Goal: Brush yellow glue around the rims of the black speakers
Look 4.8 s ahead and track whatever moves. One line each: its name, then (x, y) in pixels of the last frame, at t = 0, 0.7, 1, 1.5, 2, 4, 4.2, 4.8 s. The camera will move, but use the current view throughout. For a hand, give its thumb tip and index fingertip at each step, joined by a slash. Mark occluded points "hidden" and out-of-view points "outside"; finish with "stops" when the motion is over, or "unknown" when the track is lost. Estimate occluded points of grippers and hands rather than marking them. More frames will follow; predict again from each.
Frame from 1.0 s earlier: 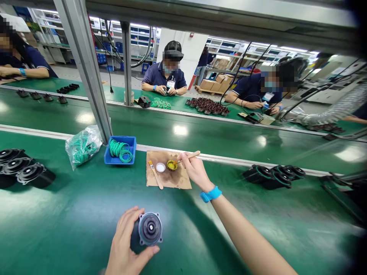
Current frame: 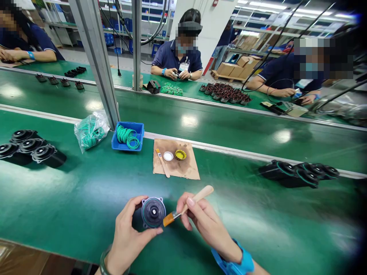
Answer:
wooden-handled glue brush: (188, 205) (186, 196) (195, 205) (186, 225) (179, 260) hidden (181, 151) (125, 129)
black speaker: (152, 213) (155, 219) (156, 222) (153, 218) (152, 217) hidden (265, 169) (265, 169)
black speaker: (49, 156) (49, 156) (49, 156) (49, 156) (49, 156) (40, 160) (59, 168) (135, 217)
left hand: (158, 225)/(146, 200) (158, 232)/(151, 205) (158, 227)/(152, 210) (148, 224)/(152, 210) (155, 225)/(149, 208) (51, 161)/(43, 149) (63, 169)/(60, 159) (141, 228)/(141, 197)
right hand: (186, 197)/(178, 213) (179, 194)/(175, 210) (182, 204)/(178, 219) (170, 224)/(168, 236) outside/(175, 267) unknown

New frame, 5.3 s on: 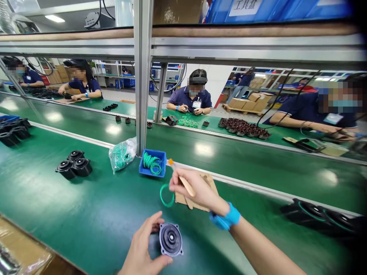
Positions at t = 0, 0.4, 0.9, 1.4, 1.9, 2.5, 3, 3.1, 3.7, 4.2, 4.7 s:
wooden-handled glue brush: (182, 178) (192, 224) (198, 254) (195, 237) outside (226, 236) (219, 253) (219, 251) (219, 240) (215, 257) (211, 251)
black speaker: (169, 239) (174, 240) (178, 241) (181, 236) (178, 235) (175, 239) (179, 246) (181, 248) (184, 254) (184, 254) (182, 246)
green rubber ring: (167, 196) (171, 239) (172, 239) (173, 239) (173, 237) (171, 240) (173, 248) (175, 250) (178, 261) (181, 262) (181, 254)
left hand: (164, 256)/(161, 214) (175, 264)/(165, 227) (170, 254)/(166, 238) (172, 249)/(167, 229) (164, 255)/(170, 261) (175, 255)/(164, 228) (178, 263)/(165, 231) (178, 265)/(167, 232) (180, 268)/(171, 240) (174, 262)/(174, 243) (165, 253)/(172, 239)
right hand: (169, 186)/(175, 186) (176, 251)/(187, 235) (184, 255)/(193, 262) (181, 256)/(190, 247) outside (221, 228)/(208, 238) (210, 247)/outside (211, 245)/outside (212, 240)/(207, 256) (206, 260)/(194, 263) (197, 249)/(195, 257)

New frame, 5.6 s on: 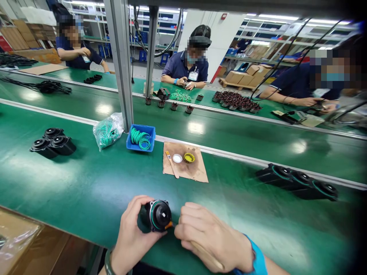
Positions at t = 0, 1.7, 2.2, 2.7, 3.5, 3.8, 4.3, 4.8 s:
wooden-handled glue brush: (194, 244) hidden hidden (174, 167) (144, 129) (146, 128) (170, 188) (179, 218)
black speaker: (155, 215) hidden hidden hidden (260, 169) stops
black speaker: (64, 146) (64, 146) (61, 150) (89, 170) (151, 206) (153, 209) (156, 210) (156, 211)
black speaker: (44, 148) (44, 148) (48, 156) (78, 176) (107, 197) stops
black speaker: (54, 135) (54, 135) (50, 144) (82, 157) (114, 176) stops
left hand: (158, 226)/(152, 205) (87, 157)/(81, 146) (66, 141)/(62, 132) (94, 170)/(93, 154) (151, 222)/(150, 189) (159, 224)/(151, 188) (159, 224)/(147, 196) (154, 219)/(151, 208)

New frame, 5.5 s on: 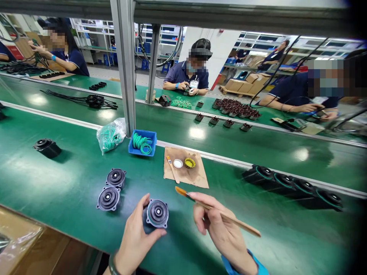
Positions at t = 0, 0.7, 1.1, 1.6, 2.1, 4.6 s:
wooden-handled glue brush: (217, 212) (191, 210) (190, 202) (190, 217) (191, 248) (150, 133)
black speaker: (156, 215) (156, 215) (159, 220) (161, 222) (159, 221) (259, 174)
black speaker: (108, 199) (108, 199) (108, 199) (108, 199) (108, 199) (155, 213)
green rubber ring: (158, 212) (158, 213) (161, 220) (166, 223) (163, 219) hidden
left hand: (158, 227)/(147, 196) (160, 227)/(152, 204) (161, 229)/(156, 206) (159, 224)/(159, 209) (157, 228)/(156, 209) (159, 234)/(148, 199)
right hand: (210, 209)/(188, 197) (182, 204)/(178, 218) (182, 199)/(185, 222) (176, 215)/(174, 224) (181, 249)/(178, 254) (148, 137)/(148, 138)

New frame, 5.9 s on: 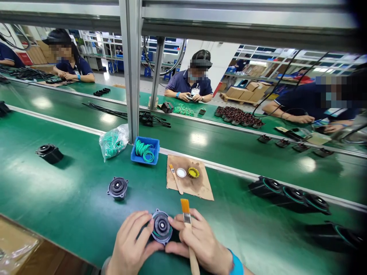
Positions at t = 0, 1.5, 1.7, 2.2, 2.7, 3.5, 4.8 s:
wooden-handled glue brush: (190, 237) (205, 165) (210, 165) (210, 170) (227, 171) (198, 216) (191, 230)
green rubber ring: (162, 228) (163, 225) (164, 226) (165, 225) (165, 225) (166, 225) (169, 234)
left hand: (160, 239)/(155, 224) (159, 236)/(155, 209) (159, 236)/(157, 209) (160, 236)/(157, 211) (161, 237)/(156, 210) (162, 239)/(157, 213) (165, 239)/(163, 223)
right hand: (171, 249)/(174, 238) (200, 162)/(202, 170) (203, 161)/(204, 168) (204, 167)/(204, 172) (220, 167)/(214, 171) (191, 208)/(190, 220) (179, 229)/(180, 239)

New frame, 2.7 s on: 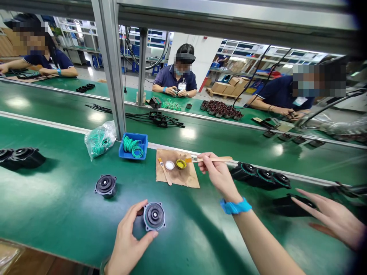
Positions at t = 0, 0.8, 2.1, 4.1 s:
wooden-handled glue brush: (209, 160) (183, 203) (176, 217) (242, 157)
black speaker: (154, 217) (155, 216) (153, 223) (234, 168)
green rubber ring: (155, 216) (156, 216) (157, 223) hidden
left hand: (151, 228)/(146, 203) (152, 229)/(147, 205) (154, 229)/(151, 214) (115, 193)/(99, 171)
right hand: (202, 156)/(198, 161) (177, 197)/(177, 208) (164, 217)/(166, 226) (234, 173)/(239, 165)

